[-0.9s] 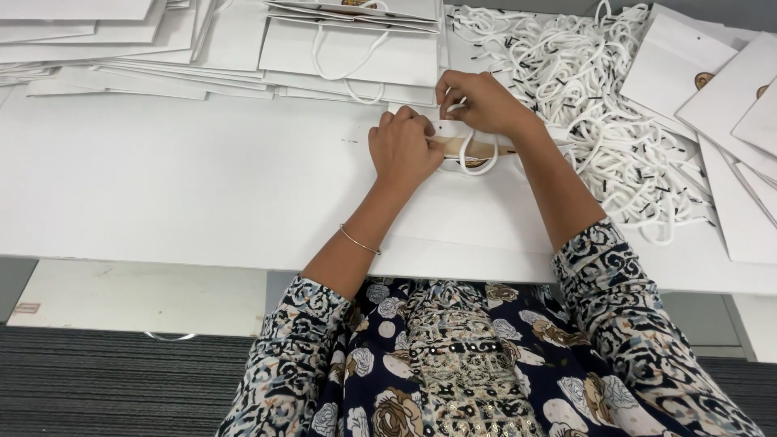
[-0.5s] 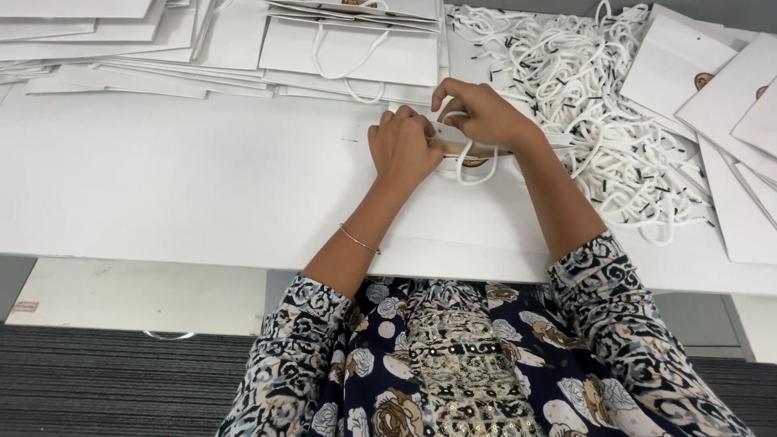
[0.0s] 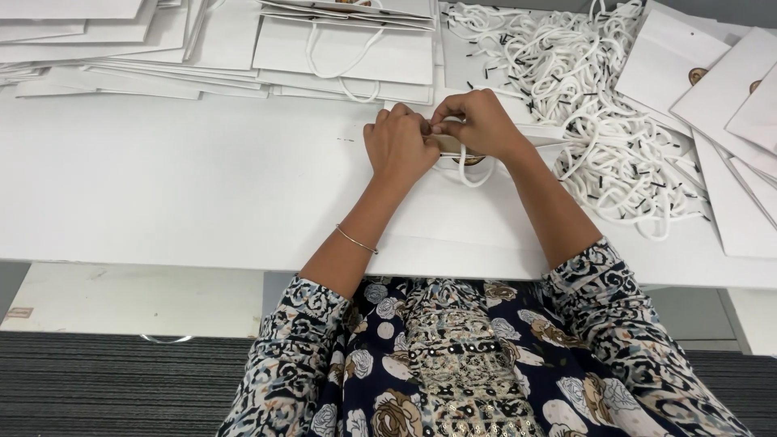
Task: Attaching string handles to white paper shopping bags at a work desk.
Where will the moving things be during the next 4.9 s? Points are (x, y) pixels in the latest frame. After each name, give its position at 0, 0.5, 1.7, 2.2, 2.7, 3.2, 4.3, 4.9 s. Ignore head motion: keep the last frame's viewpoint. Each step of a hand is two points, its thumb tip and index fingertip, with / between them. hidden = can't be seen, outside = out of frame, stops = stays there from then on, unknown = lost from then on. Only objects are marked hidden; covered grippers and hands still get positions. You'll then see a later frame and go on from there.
white string handle with black tips: (466, 180) (461, 176) (484, 80) (487, 96) (485, 90) (490, 83) (494, 90) (497, 89)
left hand: (423, 140)/(424, 137) (424, 141)/(426, 137) (457, 154)/(474, 133) (459, 164)/(470, 164) (463, 166)/(462, 166) (461, 160)/(476, 122) (477, 166)/(484, 157) (475, 164)/(482, 156)
right hand: (437, 130)/(436, 125) (440, 126)/(455, 120) (499, 77)/(492, 59) (518, 103)/(523, 87) (512, 102)/(521, 99) (520, 103)/(517, 81) (516, 118)/(513, 96) (517, 122)/(516, 94)

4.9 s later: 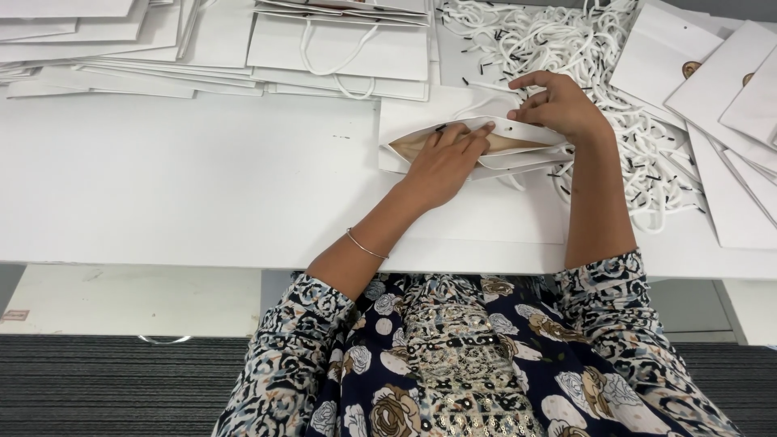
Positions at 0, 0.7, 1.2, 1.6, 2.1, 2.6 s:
white string handle with black tips: (493, 86) (493, 87) (493, 86) (492, 87) (508, 90) (494, 124)
left hand: (472, 162)/(479, 154) (472, 162)/(478, 155) (473, 162)/(479, 153) (470, 161)/(479, 151) (468, 161)/(477, 153) (454, 149)/(471, 126)
right hand: (513, 119)/(512, 91) (523, 140)/(517, 114) (515, 124)/(510, 120) (517, 95)/(513, 97) (537, 93)/(542, 73) (507, 174)/(490, 118)

